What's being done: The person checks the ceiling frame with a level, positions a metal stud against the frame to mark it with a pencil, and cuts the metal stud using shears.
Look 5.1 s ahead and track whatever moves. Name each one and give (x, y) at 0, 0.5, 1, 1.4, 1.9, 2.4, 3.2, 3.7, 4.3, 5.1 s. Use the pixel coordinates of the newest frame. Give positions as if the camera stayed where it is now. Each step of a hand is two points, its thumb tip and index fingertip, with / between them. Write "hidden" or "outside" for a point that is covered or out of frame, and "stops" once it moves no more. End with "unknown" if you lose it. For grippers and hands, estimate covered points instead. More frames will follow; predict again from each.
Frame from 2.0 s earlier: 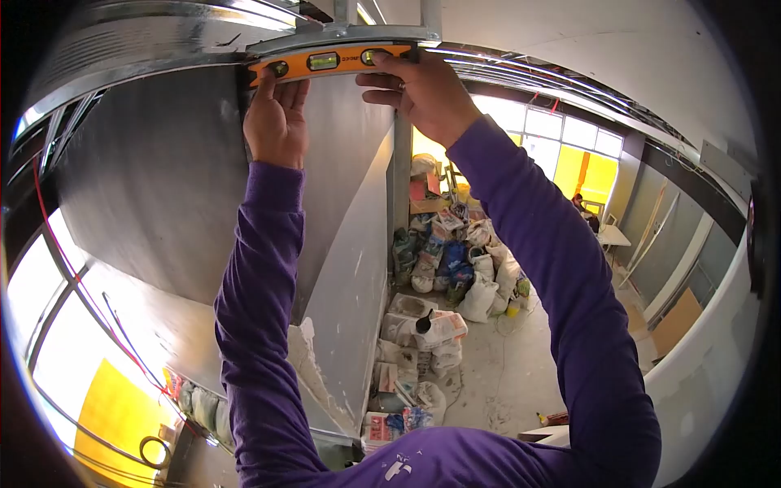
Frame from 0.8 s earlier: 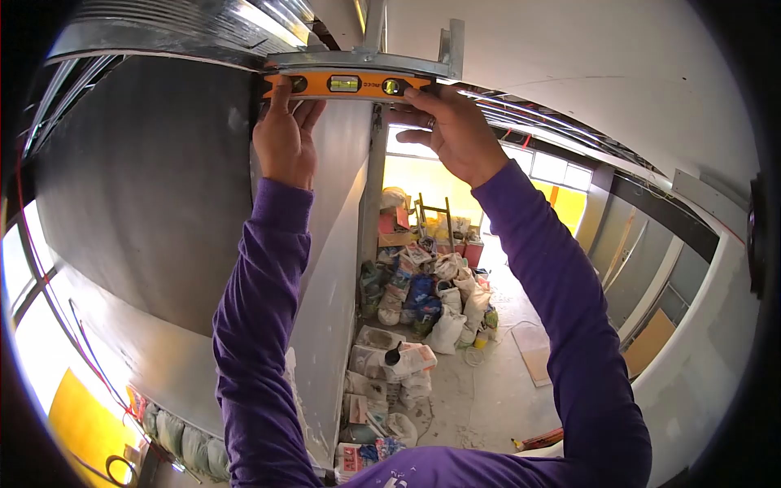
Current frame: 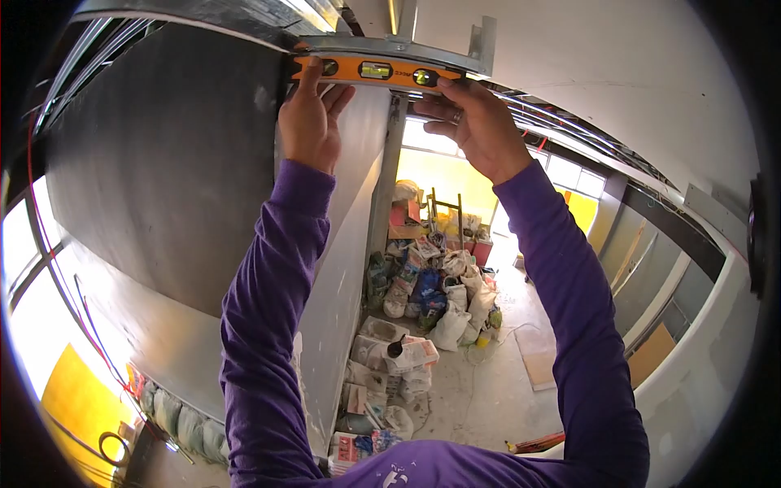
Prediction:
orange spirit level: (377, 71) (372, 71) (375, 70) (377, 77) (436, 331) (511, 475) outside outside outside hidden
left hand: (313, 61)/(325, 61) (296, 60)/(320, 67) (305, 66)/(324, 60) (309, 72)/(327, 68) (412, 323)/(418, 319) (369, 470)/(356, 468) outside outside outside outside
right hand: (444, 82)/(433, 83) (448, 69)/(433, 81) (448, 67)/(435, 76) (450, 80)/(436, 83) (453, 360)/(453, 360) (503, 479)/(502, 486) outside outside outside outside

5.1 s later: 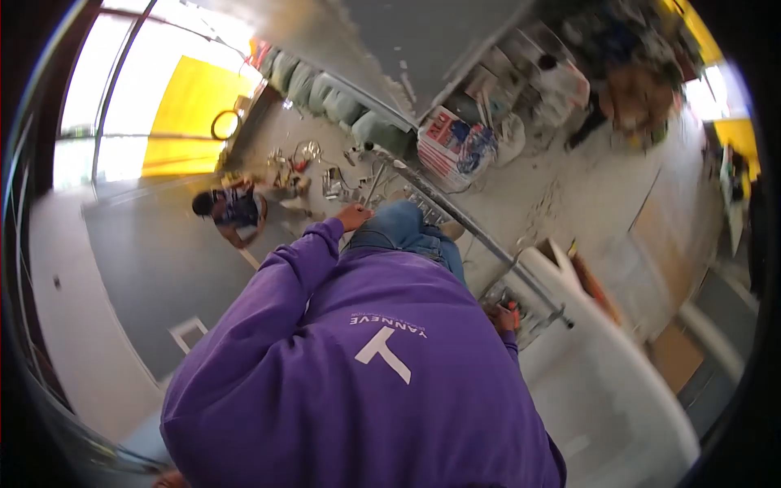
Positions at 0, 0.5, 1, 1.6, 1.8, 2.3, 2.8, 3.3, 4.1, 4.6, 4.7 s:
left hand: (373, 213)/(366, 217) (324, 239)/(324, 245) (232, 171)/(231, 172) (227, 126)/(224, 126) (302, 155)/(300, 153) (293, 121)/(292, 112) unknown
right hand: (489, 312)/(493, 305) (495, 147)/(501, 144) (444, 192)/(451, 181) (480, 295)/(486, 292) (473, 279)/(478, 276) (499, 258)/(505, 251) (499, 255)/(502, 261) (499, 233)/(500, 233) (484, 128)/(483, 122) (483, 150)/(482, 144) (485, 159)/(486, 153)

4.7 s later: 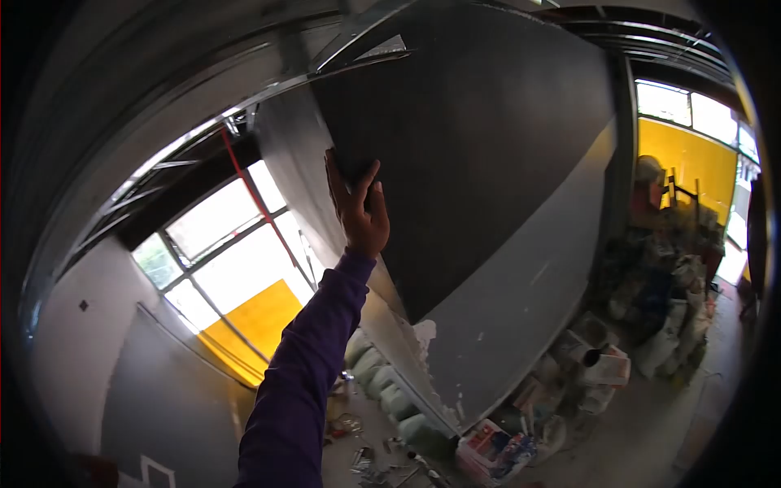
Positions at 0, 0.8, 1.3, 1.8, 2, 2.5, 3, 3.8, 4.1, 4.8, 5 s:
short metal stud: hidden hidden hidden hidden (279, 386) (279, 386) (280, 390) (257, 352) (336, 370) (531, 104) (550, 105)
left hand: (377, 184)/(380, 163) (369, 183)/(374, 171) (354, 219)/(354, 203) outside outside (319, 427)/(305, 416) (322, 402)/(313, 390) (308, 360)/(300, 354) (374, 367)/(347, 347) (595, 151)/(614, 118) (628, 158)/(636, 124)
right hand: (509, 475)/(511, 470) outside outside outside outside outside outside outside outside outside (637, 416)/(664, 391)

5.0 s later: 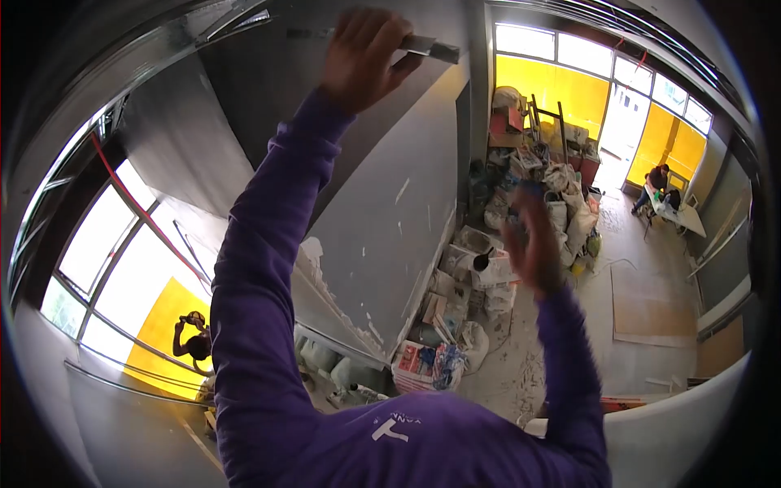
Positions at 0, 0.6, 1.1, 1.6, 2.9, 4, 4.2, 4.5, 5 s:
short metal stud: (376, 41) (380, 37) outside hidden (485, 164) (422, 40) outside outside hidden
yellow pencil: hidden hidden hidden hidden (530, 229) (576, 432) (565, 426) (546, 416) (514, 397)
left hand: (415, 55)/(406, 34) (392, 49)/(363, 29) (331, 40)/(295, 21) (211, 56)/(176, 48) (401, 163)/(403, 155) (384, 30)/(407, 30) outside outside outside
right hand: (505, 232)/(516, 206) (403, 62)/(411, 32) (383, 22)/(387, 12) outside (539, 215)/(539, 217) (581, 438)/(589, 428) (555, 430)/(560, 422) (530, 414)/(534, 405) (515, 411)/(520, 404)

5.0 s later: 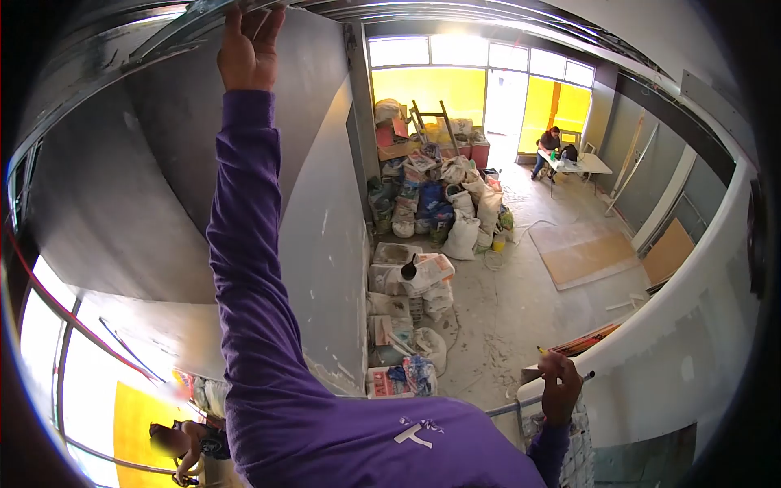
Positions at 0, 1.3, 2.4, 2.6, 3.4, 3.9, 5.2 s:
short metal stud: hidden (282, 2) (272, 6) (269, 7) (275, 5) (275, 4) (267, 8)
left hand: (232, 9)/outside (229, 13)/(243, 4) (222, 18)/(236, 5) stops
right hand: (550, 363)/(551, 356) (544, 367)/(545, 362) (540, 365)/(542, 359) (536, 364)/(539, 358) (530, 364)/(532, 358) (529, 365)/(531, 358) (340, 21)/outside

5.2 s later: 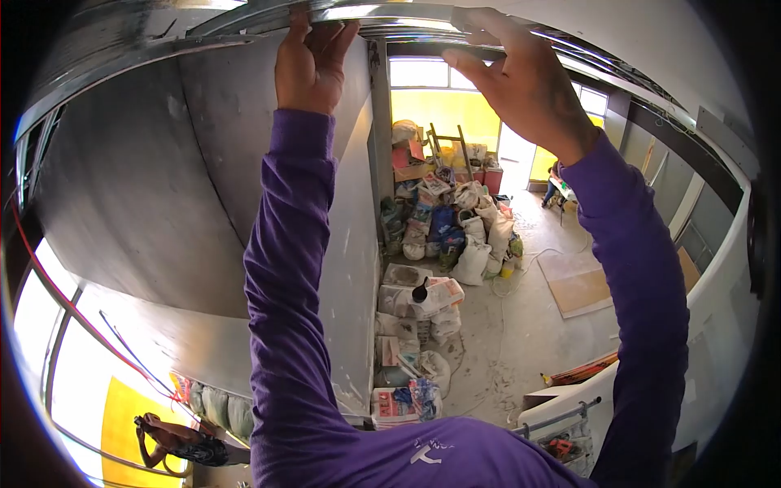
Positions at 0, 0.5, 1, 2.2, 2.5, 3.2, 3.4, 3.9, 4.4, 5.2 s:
short metal stud: (360, 13) (358, 12) (369, 16) (353, 12) (358, 11) (367, 11) (383, 17) (524, 277) (501, 421) (474, 440)
yellow pencil: hidden hidden hidden (431, 32) (432, 32) (435, 32) (522, 209) (550, 447) outside hidden
left hand: (293, 15)/(312, 5) (290, 12)/(313, 5) (312, 65)/(328, 66) (309, 32)/(298, 21) (322, 34)/(306, 6) (346, 38)/(322, 12) (386, 38)/(375, 2) (502, 273)/(524, 252) (490, 431)/(492, 421) (474, 450)/(473, 437)
right hand: (458, 49)/(463, 14) (443, 32)/(446, 26) (442, 32)/(453, 40) (442, 33)/(441, 28) (445, 29)/(433, 22) (439, 35)/(442, 31) (451, 43)/(455, 38) (554, 297)/(553, 295) (545, 487)/outside outside

